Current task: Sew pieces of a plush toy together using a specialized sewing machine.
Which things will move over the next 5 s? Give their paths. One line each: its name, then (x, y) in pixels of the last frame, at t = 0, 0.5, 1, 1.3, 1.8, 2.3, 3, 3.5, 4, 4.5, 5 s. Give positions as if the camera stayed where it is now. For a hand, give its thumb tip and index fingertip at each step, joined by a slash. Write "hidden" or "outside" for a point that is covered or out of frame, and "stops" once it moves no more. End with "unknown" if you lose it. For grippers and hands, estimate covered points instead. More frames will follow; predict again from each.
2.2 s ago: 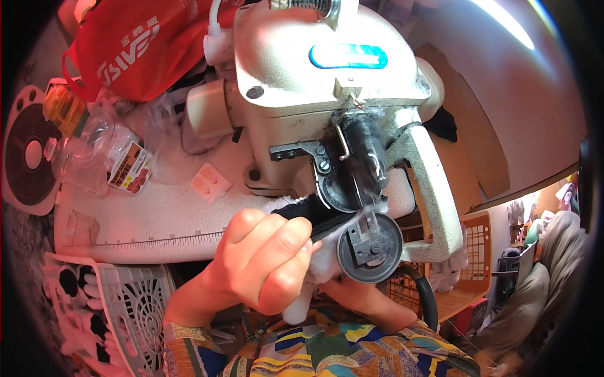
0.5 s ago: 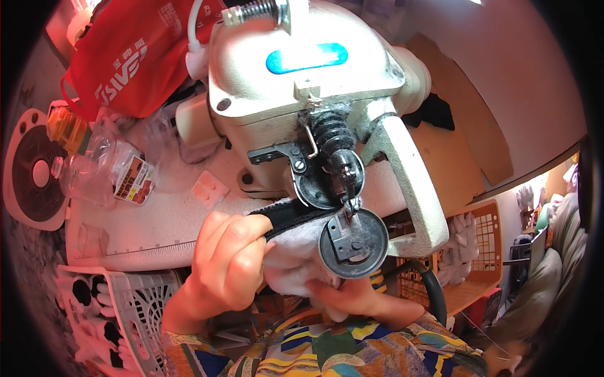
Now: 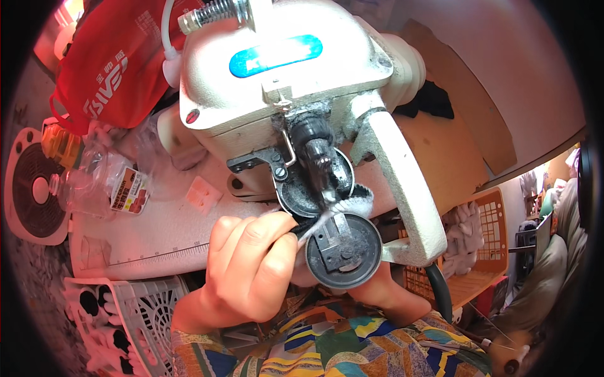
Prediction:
white plush glove with black cuff: (304, 256) (299, 265) (301, 261) (306, 265) (301, 266) (292, 257) (303, 275) (304, 302) (324, 293) (339, 333) (329, 321)
left hand: (290, 241)/(288, 232) (273, 244)/(271, 237) (269, 238)/(263, 240) (282, 250)/(281, 242) (276, 264)/(256, 214) (267, 237)/(233, 267) (302, 225)/(271, 262) (300, 265)/(300, 270) (337, 332)/(331, 349) (318, 329)/(306, 330) (313, 326)/(303, 333)
right hand: (322, 269)/(323, 234) (325, 274)/(313, 260) (329, 268)/(318, 251) (333, 262)/(324, 244) (328, 265)/(318, 241) (339, 255)/(337, 227) (367, 227)/(378, 191) (333, 261)/(334, 244) (342, 294)/(346, 258) (362, 328)/(356, 295) (358, 327)/(368, 295)

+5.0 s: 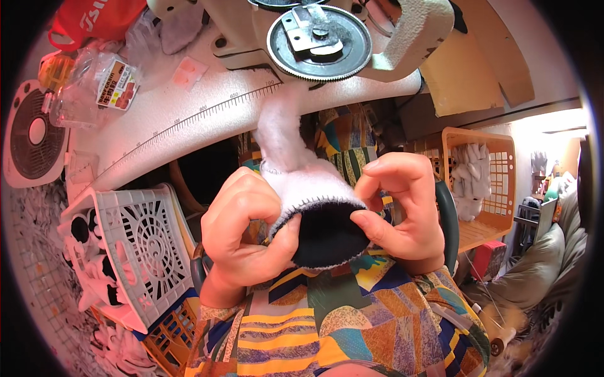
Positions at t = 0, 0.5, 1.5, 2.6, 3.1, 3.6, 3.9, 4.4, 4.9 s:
white plush glove with black cuff: (311, 203) (315, 194) (331, 177) (321, 197) (316, 177) (354, 201) (344, 187) (292, 176) (100, 263)
left hand: (292, 212)/(275, 215) (299, 197)/(280, 204) (310, 189)/(272, 165) (296, 199)/(322, 179) (323, 230)/(300, 207) (358, 216)/(338, 206) (327, 202)/(318, 192) (338, 223)/(334, 211) (93, 282)/(85, 286)
right hand: (351, 222)/(365, 165) (363, 221)/(354, 205) (431, 197)/(405, 185) (363, 169)/(338, 174) (362, 188)/(376, 180) (350, 193)/(337, 173) (376, 178)/(370, 154) (345, 182)/(361, 162) (343, 219)/(337, 170)

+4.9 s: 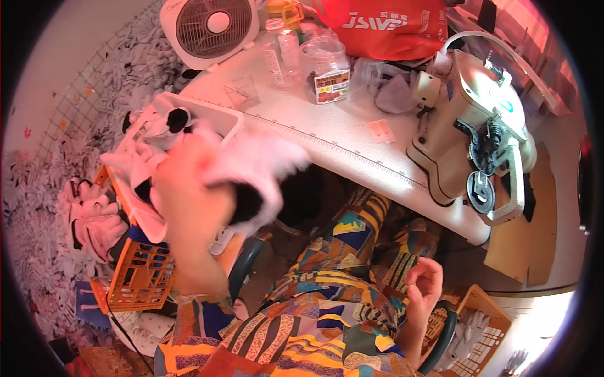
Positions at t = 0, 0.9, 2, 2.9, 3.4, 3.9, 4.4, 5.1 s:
white plush glove with black cuff: (247, 174) (183, 146) hidden hidden hidden hidden hidden hidden
white plush glove with black lining: hidden hidden (436, 357) (441, 354) (449, 313) (449, 274) stops
left hand: (213, 175)/(204, 169) (212, 154)/(205, 151) (268, 126)/(256, 122) (281, 173)/(284, 167) (452, 299)/(454, 264) (418, 271)/(436, 241) (432, 273)/(455, 249) (346, 192)/(343, 195)
right hand: (405, 285)/(418, 256) (380, 291)/(393, 257) (427, 353)/(435, 351) (447, 349)/(447, 353) (441, 341)/(448, 342) (451, 294)/(489, 261) (443, 290)/(480, 259) (455, 289)/(488, 263)

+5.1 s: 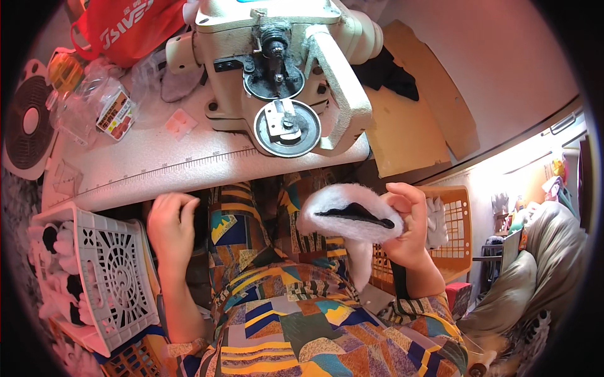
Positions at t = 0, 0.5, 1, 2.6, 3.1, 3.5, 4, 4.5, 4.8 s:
white plush glove with black lining: (351, 219) (346, 236) (325, 241) (324, 244) (309, 246) (312, 248) (315, 252) (324, 251) (304, 242)
black knit cuff: (368, 75) (368, 75) (368, 75) (330, 201) (317, 191) (328, 200) (318, 206) (336, 202) (324, 192)
left hand: (185, 206)/(184, 210) (297, 250)/(316, 239) (292, 271)/(295, 265) (316, 180)/(338, 191) (273, 175)/(318, 185) (287, 169)/(332, 177) (295, 188)/(319, 198) (337, 225)/(334, 208) (266, 168)/(315, 176)
right hand: (365, 230)/(387, 185) (354, 243)/(370, 195) (347, 250)/(339, 240) (362, 179)/(361, 160) (339, 233)/(354, 206) (345, 236)/(359, 228) (335, 231)/(348, 224) (354, 241)/(367, 228) (347, 228)/(359, 227)

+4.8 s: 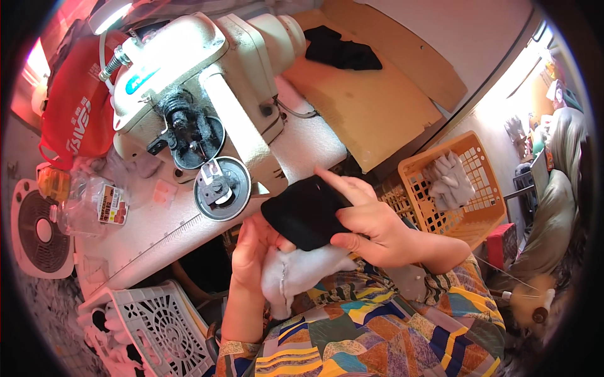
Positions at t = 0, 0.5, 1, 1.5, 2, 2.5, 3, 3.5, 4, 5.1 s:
white plush glove with black lining: (297, 270) (312, 282) (290, 243) (300, 259) (286, 280) (292, 254) (291, 251) (278, 258) (271, 237) (279, 244)
black knit cuff: (306, 213) (317, 229) (373, 202) (314, 272) (278, 277) (293, 263) (261, 262) (235, 264) (239, 260) (225, 265)
left hand: (233, 219)/(292, 200) (306, 243)/(313, 241) (286, 363)/(295, 268) (287, 301)/(283, 290) (267, 310)/(269, 297) (276, 291)/(276, 283) (266, 287)/(268, 288) (270, 299)/(265, 292) (271, 304)/(265, 293) (272, 303)/(270, 291)
right hand: (332, 247)/(350, 238) (339, 261)/(319, 224) (359, 297)/(319, 221) (311, 286)/(271, 254) (304, 292)/(264, 259) (315, 286)/(279, 261) (327, 273)/(313, 263) (308, 293)/(303, 276) (329, 273)/(329, 265) (321, 299)/(321, 303)

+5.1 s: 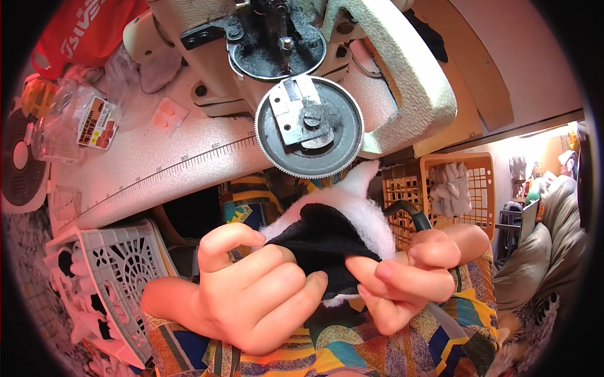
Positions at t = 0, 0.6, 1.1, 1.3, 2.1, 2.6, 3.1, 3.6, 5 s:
white plush glove with black lining: (330, 215) (323, 210) (297, 225) (279, 204) (274, 172) (275, 174) (262, 172) (277, 174) (281, 186)
black knit cuff: (323, 259) (326, 252) (281, 164) (263, 130) (244, 102) (261, 145) (242, 139) (273, 137) (278, 134)
left hand: (309, 289)/(315, 277) (300, 276)/(307, 280) (278, 186)/(284, 172) (251, 149)/(247, 131) (249, 139)/(257, 109) (250, 198)/(227, 176) (208, 157)/(186, 147) (239, 150)/(232, 140) (251, 153)/(234, 142)
right hand: (367, 290)/(362, 295) (380, 255)/(388, 260) (336, 181)/(328, 154) (319, 139)/(310, 118) (395, 87)/(411, 67) (294, 212)/(297, 187) (286, 220)/(295, 184) (308, 203)/(313, 158) (313, 198)/(347, 130)

